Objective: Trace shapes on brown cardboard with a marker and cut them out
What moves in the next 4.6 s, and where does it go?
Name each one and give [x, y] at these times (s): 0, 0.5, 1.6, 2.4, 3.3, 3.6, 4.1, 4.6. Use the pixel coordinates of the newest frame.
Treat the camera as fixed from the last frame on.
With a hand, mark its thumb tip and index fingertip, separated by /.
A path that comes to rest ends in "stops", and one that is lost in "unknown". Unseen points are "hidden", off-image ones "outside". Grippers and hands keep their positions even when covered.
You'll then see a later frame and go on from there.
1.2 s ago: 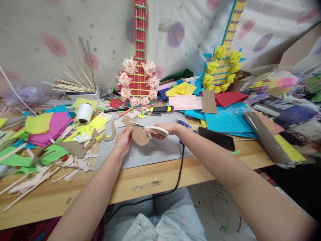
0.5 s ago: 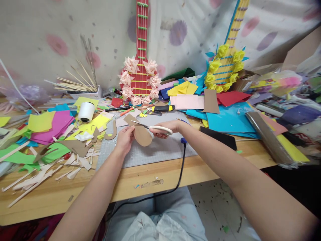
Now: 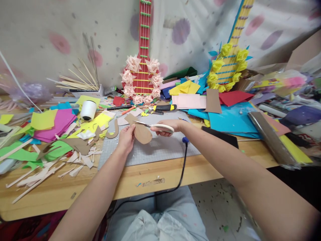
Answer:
rounded brown cardboard piece: [140, 131] [140, 131] [145, 133] [145, 132] [144, 132] [144, 132] [140, 130] [136, 118]
left hand: [137, 124]/[136, 127] [136, 124]/[136, 126] [141, 128]/[143, 128] [140, 128]/[142, 127] [140, 126]/[141, 127] [144, 124]/[143, 126] [142, 124]/[144, 123] [133, 115]/[132, 115]
right hand: [149, 130]/[158, 135] [149, 131]/[158, 136] [148, 128]/[158, 137] [148, 128]/[158, 136] [149, 130]/[157, 137] [150, 126]/[155, 138] [156, 121]/[158, 135] [155, 121]/[156, 131]

